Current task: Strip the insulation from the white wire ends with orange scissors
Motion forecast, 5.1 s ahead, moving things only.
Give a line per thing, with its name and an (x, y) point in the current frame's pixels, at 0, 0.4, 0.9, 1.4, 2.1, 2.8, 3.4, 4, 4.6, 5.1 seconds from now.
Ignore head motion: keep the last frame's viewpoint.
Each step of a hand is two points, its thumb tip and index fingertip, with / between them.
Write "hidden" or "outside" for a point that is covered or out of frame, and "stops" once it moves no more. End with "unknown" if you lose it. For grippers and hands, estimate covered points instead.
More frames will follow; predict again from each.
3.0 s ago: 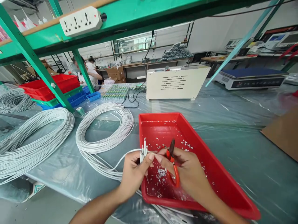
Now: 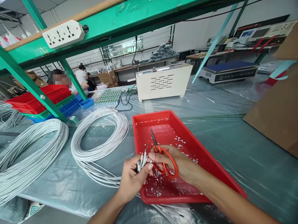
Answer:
orange-handled scissors: (161, 156) (158, 156) (169, 156) (171, 163) (162, 161) (171, 170) (169, 170) (172, 171) (173, 172) (174, 168)
left hand: (151, 165)/(149, 165) (154, 168)/(152, 161) (153, 164)/(149, 154) (152, 164)/(148, 152) (154, 172)/(156, 162) (156, 169)/(151, 161) (155, 171)/(153, 164) (157, 172)/(154, 165) (157, 175)/(154, 165) (154, 172)/(155, 165)
right hand: (150, 159)/(153, 160) (148, 159)/(152, 161) (158, 156)/(164, 158) (159, 162)/(167, 164) (151, 161)/(157, 166) (163, 165)/(176, 169) (166, 163)/(175, 169) (165, 167)/(176, 171) (169, 166)/(178, 172) (165, 166)/(178, 170)

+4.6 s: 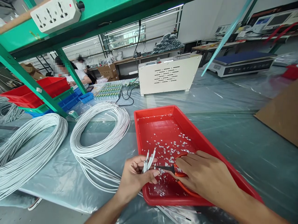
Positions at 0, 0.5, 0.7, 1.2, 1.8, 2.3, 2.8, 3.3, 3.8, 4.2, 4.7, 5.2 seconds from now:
orange-handled scissors: (177, 172) (178, 167) (177, 169) (174, 164) (167, 166) (171, 160) (173, 169) (173, 170) (173, 170) (173, 172) (178, 176) (175, 166)
bundle of white wires: (149, 162) (147, 163) (146, 162) (144, 162) (146, 168) (144, 163) (143, 162) (144, 161) (144, 161) (143, 161) (143, 160) (142, 163)
left hand: (160, 175)/(156, 163) (157, 171)/(158, 163) (156, 170)/(156, 162) (157, 168)/(157, 174) (159, 183)/(164, 175) (156, 169)/(158, 175) (155, 167)/(156, 179) (156, 167)/(156, 181) (156, 169)/(155, 182) (154, 168)/(154, 181) (155, 167)/(157, 173) (158, 169)/(157, 170)
right hand: (174, 166)/(182, 172) (168, 164)/(182, 170) (164, 166)/(171, 170) (159, 168)/(158, 166) (159, 168)/(162, 175) (159, 164)/(164, 166) (163, 166)/(178, 170) (168, 164)/(179, 170) (166, 166)/(178, 172) (166, 167)/(178, 173) (170, 169)/(185, 178) (159, 167)/(172, 173)

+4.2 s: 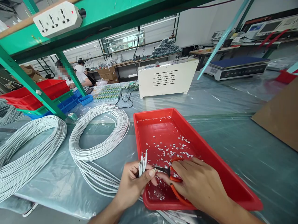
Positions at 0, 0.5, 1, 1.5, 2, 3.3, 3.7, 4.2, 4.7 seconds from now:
orange-handled scissors: (173, 175) (178, 180) (174, 169) (175, 166) (170, 166) (178, 170) (175, 164) (170, 166) (168, 173)
bundle of white wires: (143, 164) (143, 163) (142, 166) (146, 164) (144, 168) (144, 163) (142, 162) (142, 166) (134, 161)
left hand: (154, 171)/(154, 185) (155, 171)/(156, 176) (158, 172)/(157, 173) (157, 170)/(159, 176) (158, 175)/(162, 174) (157, 170)/(156, 178) (156, 169)/(154, 165) (155, 167)/(163, 172) (141, 160)/(148, 164)
right hand: (166, 170)/(178, 176) (170, 172)/(185, 181) (159, 170)/(172, 176) (160, 169)/(162, 168) (157, 162)/(166, 176) (164, 167)/(170, 171) (162, 163)/(164, 166) (158, 160)/(161, 164) (154, 168)/(156, 170)

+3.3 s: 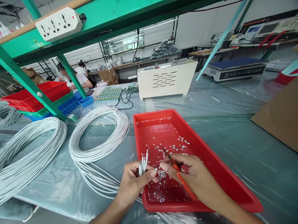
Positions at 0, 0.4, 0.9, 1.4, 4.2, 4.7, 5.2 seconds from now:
orange-handled scissors: (177, 171) (174, 166) (169, 167) (167, 174) hidden hidden (174, 204)
bundle of white wires: (143, 165) (142, 164) (141, 167) (133, 162) (129, 170) (129, 169) (131, 172)
left hand: (156, 171)/(156, 180) (155, 171)/(154, 166) (154, 168)/(162, 174) (140, 161)/(147, 166) (137, 168)/(147, 178) (137, 169)/(148, 176) (140, 172)/(147, 178)
right hand: (163, 168)/(170, 172) (161, 165)/(163, 167) (157, 161)/(160, 165) (153, 170)/(155, 171) unknown

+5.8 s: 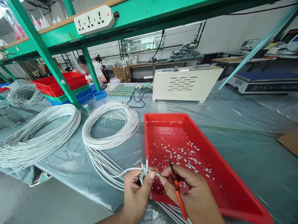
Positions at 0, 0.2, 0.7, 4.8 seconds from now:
orange-handled scissors: (176, 185) (175, 188) (169, 186) outside
bundle of white wires: (144, 172) (144, 173) (146, 174) (167, 210)
left hand: (153, 169)/(154, 181) (154, 171)/(156, 184) (158, 172)/(160, 181) (180, 218)/(186, 217)
right hand: (163, 178)/(163, 180) (164, 177)/(165, 180) (172, 187)/(168, 185) (192, 218)/(188, 219)

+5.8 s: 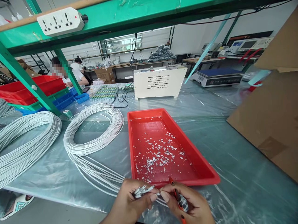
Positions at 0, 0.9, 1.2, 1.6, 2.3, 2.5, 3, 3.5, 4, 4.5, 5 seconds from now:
orange-handled scissors: (177, 197) (163, 171) (157, 166) (160, 171) (155, 177) (156, 176) (156, 178) (156, 178) (161, 174) stops
bundle of white wires: (143, 192) (140, 183) (137, 178) (136, 176) (135, 176) (134, 175) (135, 177) (136, 175) (131, 171) stops
left hand: (157, 196)/(157, 201) (149, 186)/(148, 177) (146, 181)/(146, 172) (146, 178)/(141, 170) (146, 179)/(143, 169) (147, 183)/(143, 172) (147, 182)/(143, 168) (148, 186)/(145, 173) (144, 178)/(144, 170) (145, 183)/(145, 174) (144, 183)/(146, 174)
right hand: (162, 193)/(161, 198) (150, 178)/(154, 174) (145, 169)/(149, 171) (147, 171)/(149, 172) (139, 179)/(139, 177) (140, 177)/(139, 176) (142, 175)/(145, 181) (141, 175)/(143, 181) (157, 170)/(161, 173) (160, 173)/(163, 176) (157, 171)/(166, 176)

